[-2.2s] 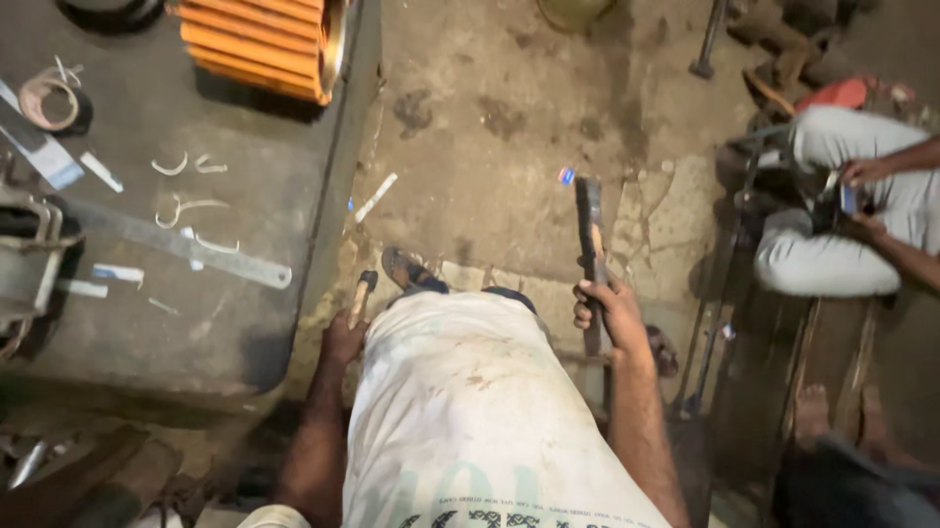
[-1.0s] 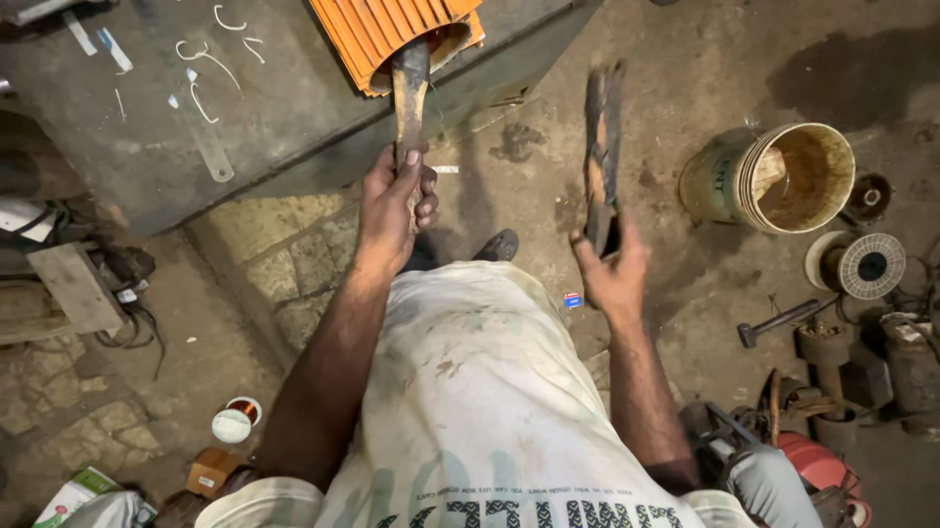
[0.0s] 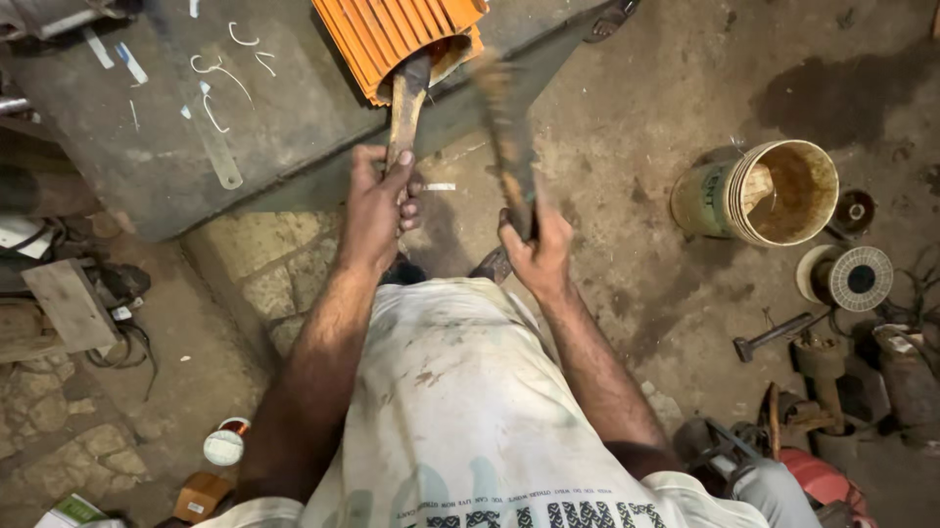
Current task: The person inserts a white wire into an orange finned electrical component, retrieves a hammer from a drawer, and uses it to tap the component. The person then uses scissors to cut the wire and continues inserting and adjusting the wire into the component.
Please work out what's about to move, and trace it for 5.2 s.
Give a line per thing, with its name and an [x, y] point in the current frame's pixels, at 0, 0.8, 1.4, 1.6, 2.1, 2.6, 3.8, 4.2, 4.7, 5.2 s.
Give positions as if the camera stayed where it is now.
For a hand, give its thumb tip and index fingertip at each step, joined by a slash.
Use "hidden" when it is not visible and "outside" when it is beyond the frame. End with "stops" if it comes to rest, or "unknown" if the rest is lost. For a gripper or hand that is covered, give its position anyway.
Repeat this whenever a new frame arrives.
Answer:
short wooden stick with black tip: [404, 129] [390, 130] [445, 111] [444, 115] [454, 115] [470, 86] [459, 110] [440, 127] [433, 122] [421, 186]
long tape-wrapped wooden mallet stick: [508, 147] [477, 160] [543, 152] [493, 114] [545, 120] [537, 90] [548, 118] [472, 121] [476, 148] [544, 147]
left hand: [407, 157]/[395, 162] [395, 164]/[376, 162] [455, 131]/[471, 145] [460, 128]/[474, 141] [455, 128]/[479, 139] [464, 111]/[503, 123] [446, 132]/[480, 152] [423, 132]/[459, 158] [416, 142]/[447, 170] [396, 212]/[417, 225]
right hand: [500, 221]/[517, 177] [493, 218]/[508, 172] [581, 191]/[607, 140] [571, 160]/[572, 101] [608, 179]/[621, 118] [642, 100]/[631, 31] [602, 177]/[620, 120] [541, 185]/[548, 134] [523, 211]/[538, 186] [545, 218]/[569, 203]

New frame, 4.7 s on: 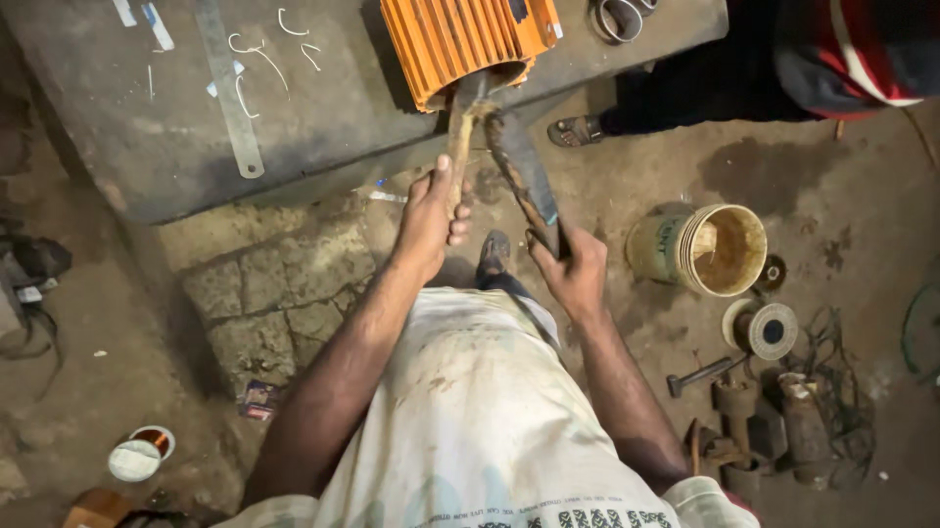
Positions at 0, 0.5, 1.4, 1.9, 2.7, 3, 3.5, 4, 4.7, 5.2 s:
orange finned motor housing: [467, 44] [467, 44] [467, 44] [467, 44] [431, 22] [433, 18] [427, 23] [439, 13] stops
short wooden stick with black tip: [461, 144] [436, 202] [370, 172] [334, 20] [315, 36] stops
long tape-wrapped wooden mallet stick: [526, 179] [578, 199] [581, 77] [549, 1] [544, 74] stops
left hand: [444, 161]/[467, 192] [410, 226]/[427, 242] [397, 217]/[378, 212] [343, 70]/[316, 36] [430, 87]/outside [425, 85]/outside [426, 78]/outside [428, 87]/outside [412, 91]/[370, 6] [412, 90]/outside
right hand: [532, 242]/[549, 220] [552, 251]/[574, 239] [583, 135]/[612, 100] [563, 14]/outside [438, 88]/[510, 61] [438, 81]/[496, 47] [445, 86]/[500, 45] [458, 84]/[532, 16] [475, 65]/[475, 4] [480, 97]/[468, 15]

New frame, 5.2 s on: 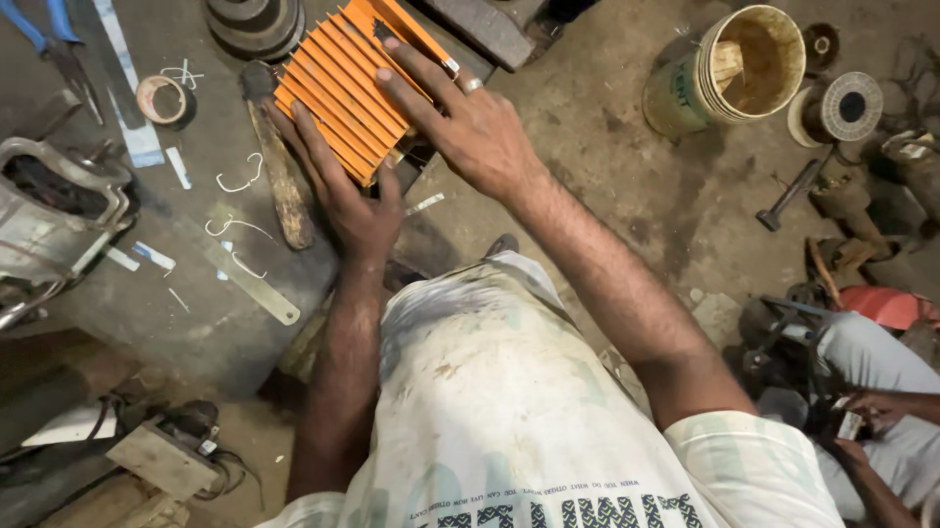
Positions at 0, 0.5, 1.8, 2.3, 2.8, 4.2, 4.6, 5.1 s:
orange finned motor housing: [360, 88] [359, 95] [398, 114] stops
thin white wire: hidden hidden [409, 170] [407, 167] [413, 161] [437, 179] [396, 154] [435, 161]
left hand: [382, 158]/[295, 115] [383, 184]/[282, 114] [418, 203]/[406, 176] [386, 163]/[373, 164] [382, 160]/[373, 161] [408, 162]/[406, 165] [414, 155]/[424, 155] [438, 167]/[432, 165]
right hand: [441, 120]/[389, 68] [394, 156]/[390, 77] [427, 182]/[438, 167] [438, 178]/[443, 173] [446, 172]/[463, 189] [472, 193]/[483, 221] [529, 143]/[488, 124] [465, 178]/[462, 162]

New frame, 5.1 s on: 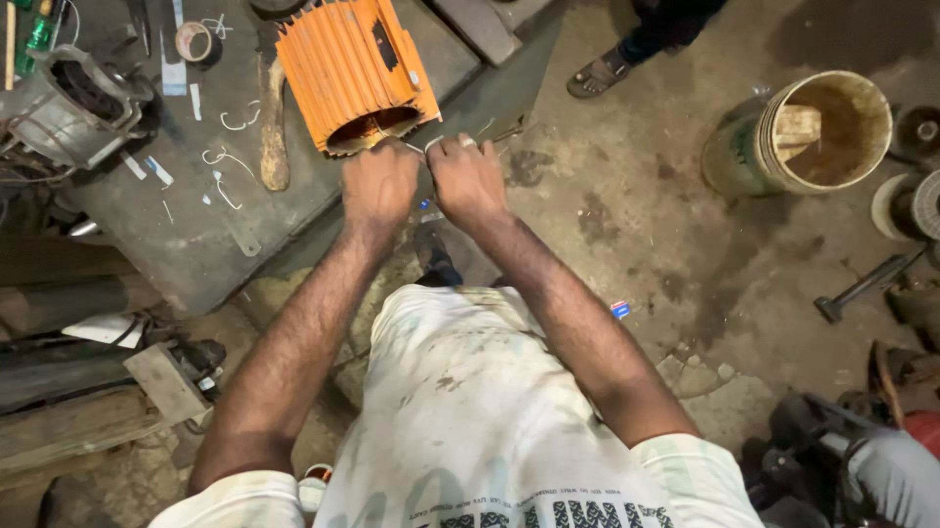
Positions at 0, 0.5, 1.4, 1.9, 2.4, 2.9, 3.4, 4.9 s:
thin white wire: [416, 148] [399, 148] [392, 165] [452, 162] [411, 142] [426, 144] [438, 112] [415, 115]
left hand: [405, 149]/[404, 148] [367, 116]/[378, 118] [370, 166]/[359, 146] [373, 169]/[378, 157] [384, 171]/[372, 140] [385, 152]/[381, 121] [407, 144]/[392, 127] [382, 119]/[391, 108]
right hand: [428, 164]/[429, 149] [397, 143]/[418, 183] [479, 207]/[442, 204] [426, 178]/[434, 145] [420, 150]/[439, 136] [422, 158]/[438, 178] [456, 103]/[447, 124] [460, 81]/[461, 114]

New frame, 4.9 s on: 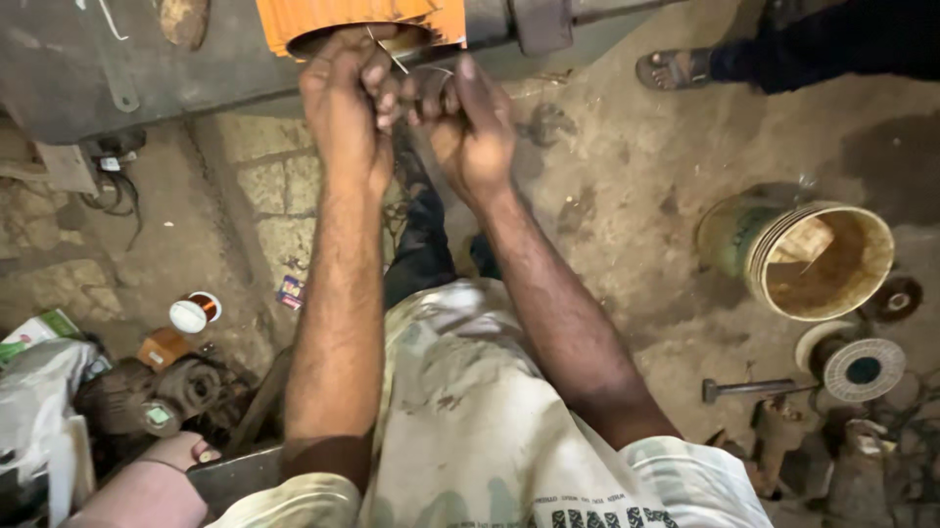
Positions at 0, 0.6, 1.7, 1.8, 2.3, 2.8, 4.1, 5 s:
thin white wire: [397, 63] [429, 130] [387, 71] [389, 71] [420, 73] [400, 79] [390, 129] [376, 80]
left hand: [357, 39]/[374, 31] [419, 134]/[413, 101] [368, 60]/[363, 36] [370, 59]/[366, 43] [387, 64]/[366, 65] [353, 28]/[375, 31] [337, 67]/[350, 50] [367, 80]/[388, 76]
right hand: [468, 59]/[451, 97] [466, 159]/[470, 144] [407, 89]/[407, 82] [407, 86]/[408, 78] [417, 85]/[421, 80] [415, 93]/[426, 118] [433, 226]/[424, 216] outside

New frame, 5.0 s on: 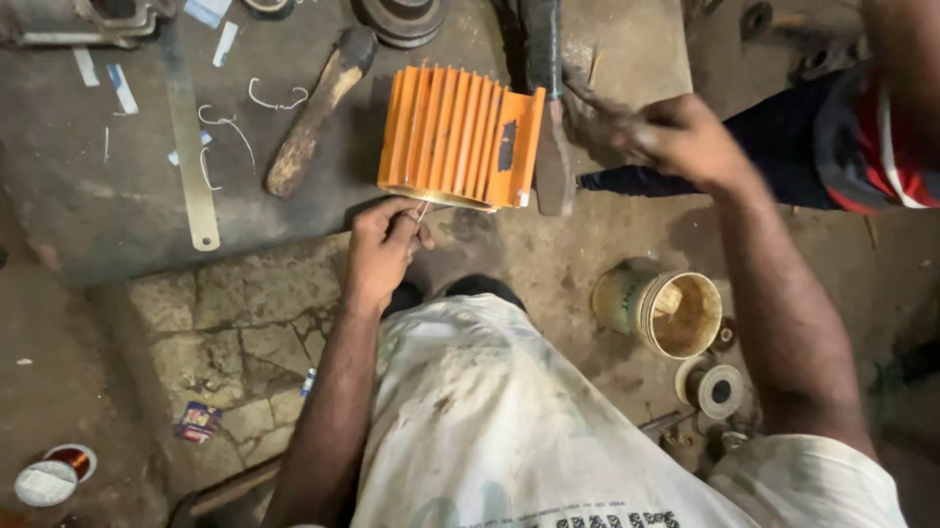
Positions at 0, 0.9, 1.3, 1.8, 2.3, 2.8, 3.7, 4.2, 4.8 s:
large metal scissors: [605, 114] [594, 268] [576, 242] [560, 234] [554, 228] [546, 225] [605, 125] hidden hidden
thin white wire: [421, 213] [440, 172] [443, 174] [444, 177] [443, 182] hidden hidden hidden hidden
left hand: [414, 213]/[430, 210] [436, 184]/[436, 181] [435, 189]/[439, 183] [441, 194]/[441, 188] [437, 197]/[442, 191] [437, 208]/[442, 204] [372, 259]/[375, 251] [352, 271]/[353, 264] [391, 291]/[403, 285]
right hand: [632, 132]/[628, 129] [650, 320]/[635, 304] [616, 278]/[632, 285] [595, 272]/[621, 274] [585, 270]/[615, 272] [581, 261]/[609, 263] [622, 175]/[629, 164] unknown

